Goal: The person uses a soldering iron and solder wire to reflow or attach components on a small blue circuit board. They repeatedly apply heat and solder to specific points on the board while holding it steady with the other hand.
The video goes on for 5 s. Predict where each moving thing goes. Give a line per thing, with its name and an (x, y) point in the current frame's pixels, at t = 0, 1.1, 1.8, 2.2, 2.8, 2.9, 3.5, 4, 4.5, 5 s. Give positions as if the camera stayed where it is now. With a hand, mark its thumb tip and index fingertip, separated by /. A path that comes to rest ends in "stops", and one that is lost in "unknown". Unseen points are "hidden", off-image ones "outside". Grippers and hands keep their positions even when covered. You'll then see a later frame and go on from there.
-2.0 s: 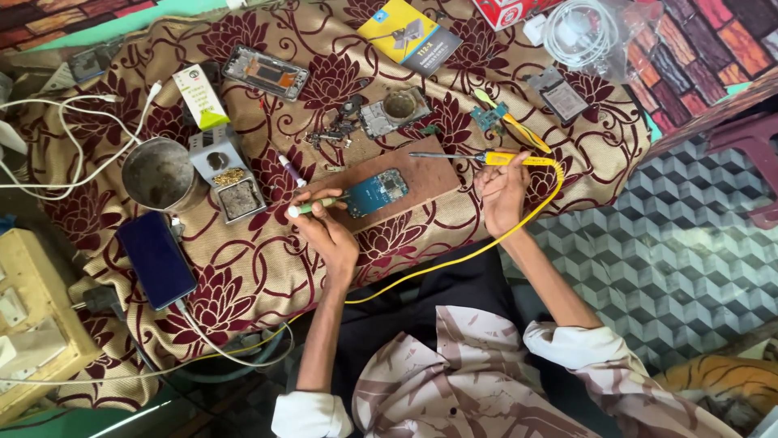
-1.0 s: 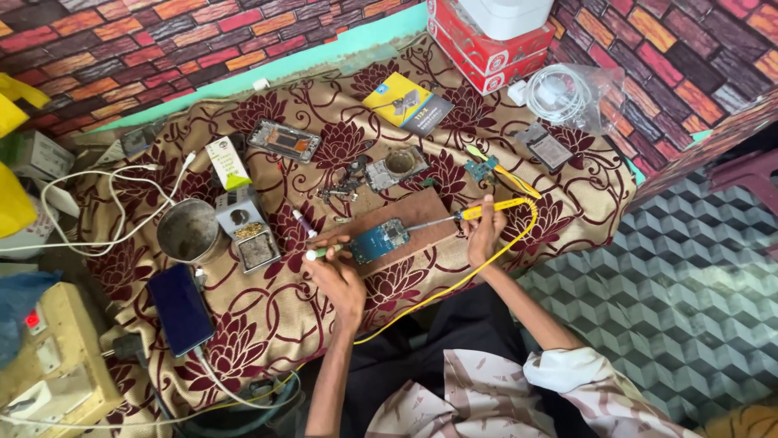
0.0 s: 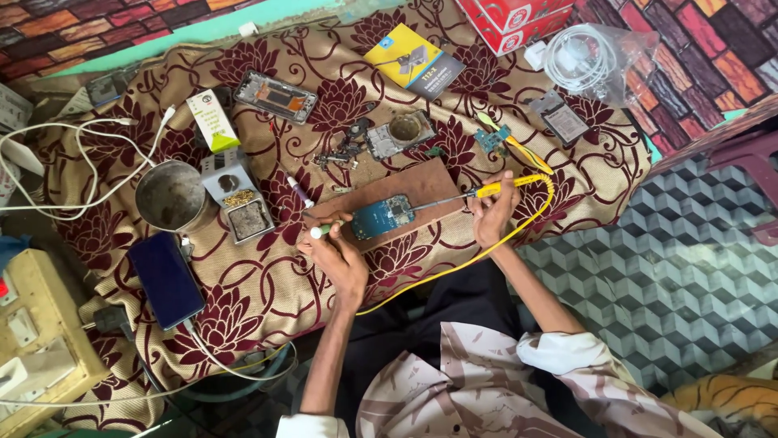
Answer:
green-handled blade tool with white cap: (328, 229) (330, 217) (332, 214) (325, 219) (326, 220) (324, 221) (332, 217) stops
left hand: (330, 218)/(336, 218) (334, 209)/(339, 206) (335, 204)/(337, 203) (328, 212)/(331, 210) (327, 214)/(328, 211) (325, 215)/(326, 211) (333, 208)/(339, 207) (338, 204)/(343, 201) (329, 206)/(331, 200) (333, 203)/(336, 199)
right hand: (521, 154)/(492, 170) (517, 145)/(494, 158) (519, 148)/(499, 159) (517, 152)/(507, 158) (518, 158)/(503, 163) stops

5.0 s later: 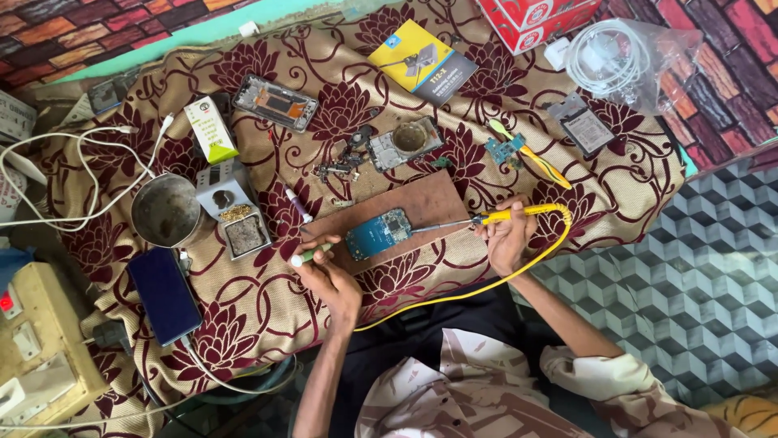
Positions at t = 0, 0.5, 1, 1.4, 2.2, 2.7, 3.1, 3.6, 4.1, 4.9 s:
yellow soldering iron: (494, 218) (501, 217) (503, 220) (502, 222) (500, 221) (500, 222) (501, 225) (501, 228) (501, 230) (494, 196)
right hand: (521, 189)/(501, 194) (532, 191)/(511, 194) (536, 191)/(516, 194) (535, 193)/(517, 195) (525, 191)/(513, 198) (527, 192)/(515, 198) (529, 196)/(515, 201) (531, 195)/(515, 201) (539, 203)/(520, 202) (519, 178)/(498, 178)

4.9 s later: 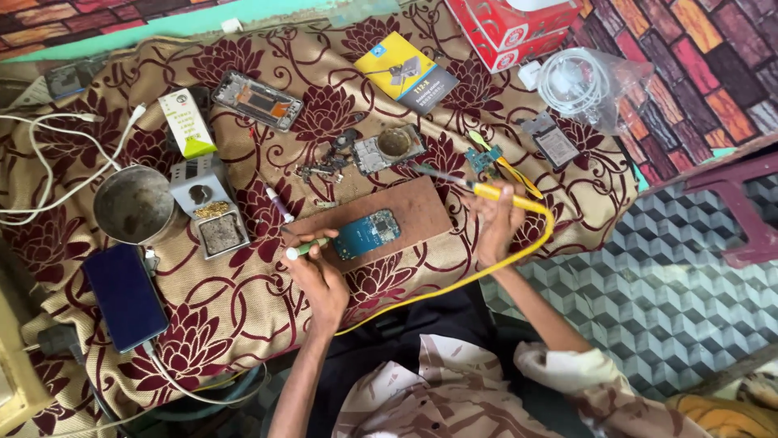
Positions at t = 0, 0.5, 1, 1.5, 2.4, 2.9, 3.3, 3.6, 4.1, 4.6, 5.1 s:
yellow soldering iron: (486, 191) (437, 143) (430, 132) (444, 134) (482, 210) (474, 204) (470, 205) (471, 208) (473, 204) (469, 207) (470, 210)
green-handled blade tool with white cap: (306, 248) (299, 245) (297, 239) (300, 237) (309, 233) (308, 228) (307, 224) (307, 228) (308, 233) stops
left hand: (309, 246)/(311, 239) (304, 250)/(307, 239) (303, 242)/(300, 232) (300, 235)/(304, 227) (314, 231)/(320, 223) (315, 231)/(314, 222) (315, 222)/(316, 222) (313, 226)/(314, 222) (312, 227)/(316, 225) (315, 231)/(317, 228) (317, 232)/(320, 233)
right hand: (511, 175)/(490, 175) (443, 121)/(437, 134) (438, 113)/(436, 130) (461, 109)/(452, 118) (518, 184)/(490, 193) (504, 184)/(481, 190) (495, 190)/(475, 196) (496, 195)/(474, 200) (505, 188)/(477, 189) (500, 190)/(474, 192) (500, 192)/(472, 193)

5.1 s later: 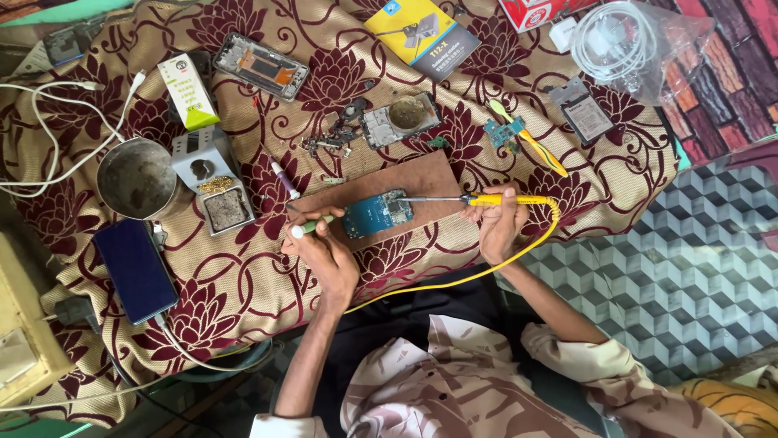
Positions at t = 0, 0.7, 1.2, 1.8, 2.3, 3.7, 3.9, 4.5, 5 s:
yellow soldering iron: (483, 200) (480, 199) (480, 198) (481, 194) (485, 200) (519, 261) (527, 241) (534, 202) (519, 188)
green-handled blade tool with white cap: (312, 225) (313, 225) (314, 224) (313, 221) (315, 224) outside outside outside (306, 231)
left hand: (318, 221)/(321, 222) (321, 222)/(323, 223) (319, 219)/(322, 220) (322, 219)/(319, 212) (324, 222)/(323, 217) outside outside outside (308, 217)/(316, 206)
right hand: (516, 181)/(485, 181) (509, 181)/(481, 185) (513, 181)/(484, 182) (516, 178)/(484, 176) (519, 193)/(490, 191) (565, 237)/(520, 241) (573, 227)/(529, 231) (568, 172)/(535, 181) (552, 154)/(520, 163)

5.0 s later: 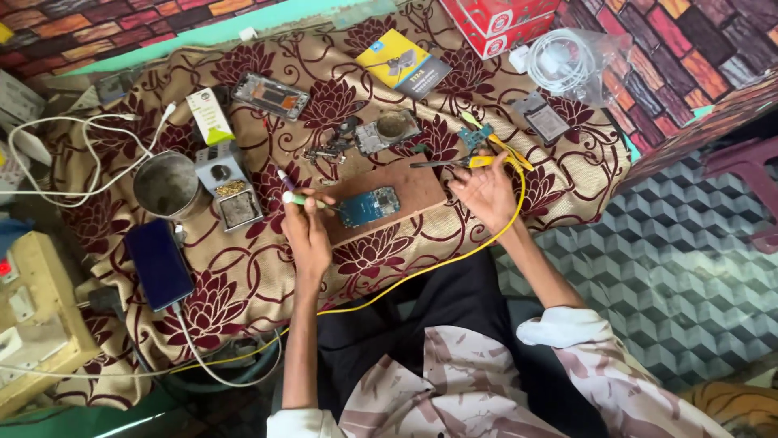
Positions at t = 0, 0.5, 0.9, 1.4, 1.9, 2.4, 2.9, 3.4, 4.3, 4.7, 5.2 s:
yellow soldering iron: (480, 161) (458, 161) (451, 163) (449, 152) (428, 118) (406, 119) (404, 107) (404, 110) (432, 197) (439, 164) (447, 154)
green-handled blade tool with white cap: (306, 201) (303, 196) (295, 189) (282, 193) (286, 198) (280, 195) (270, 196) (270, 196) (286, 184) (296, 175) (296, 170)
left hand: (308, 187)/(315, 182) (298, 188)/(314, 181) (289, 180)/(305, 175) (280, 181)/(294, 181) (285, 182)/(299, 176) (277, 177)/(293, 170) (264, 180)/(282, 174) (266, 180)/(282, 175) (282, 176)/(295, 169) (292, 164)/(309, 161) (294, 160)/(306, 156)
right hand: (504, 131)/(477, 138) (483, 136)/(458, 145) (476, 138)/(449, 145) (476, 127)/(449, 130) (440, 97)/(421, 104) (417, 94)/(400, 107) (402, 83)/(404, 99) (419, 82)/(400, 95) (419, 194)/(427, 184) (459, 136)/(436, 146) (470, 132)/(446, 139)

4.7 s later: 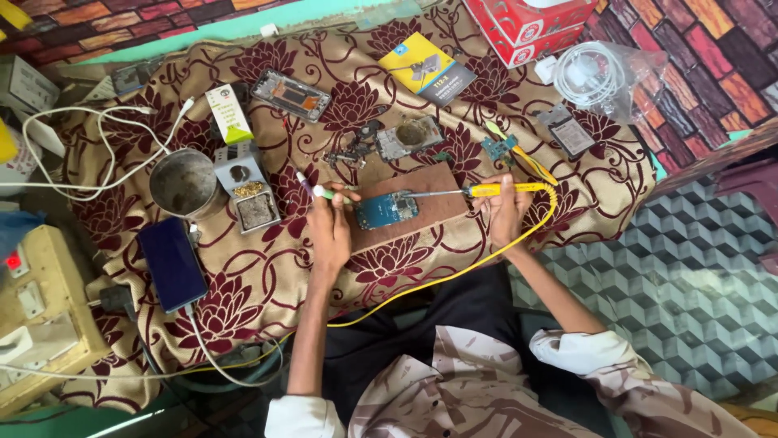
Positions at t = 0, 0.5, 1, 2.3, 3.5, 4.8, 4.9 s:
green-handled blade tool with white cap: (333, 195) (332, 189) (331, 187) (329, 187) (324, 180) stops
left hand: (330, 183)/(346, 180) (331, 178)/(342, 174) (332, 177)/(342, 173) (329, 179)/(335, 176) (327, 173)/(334, 170) stops

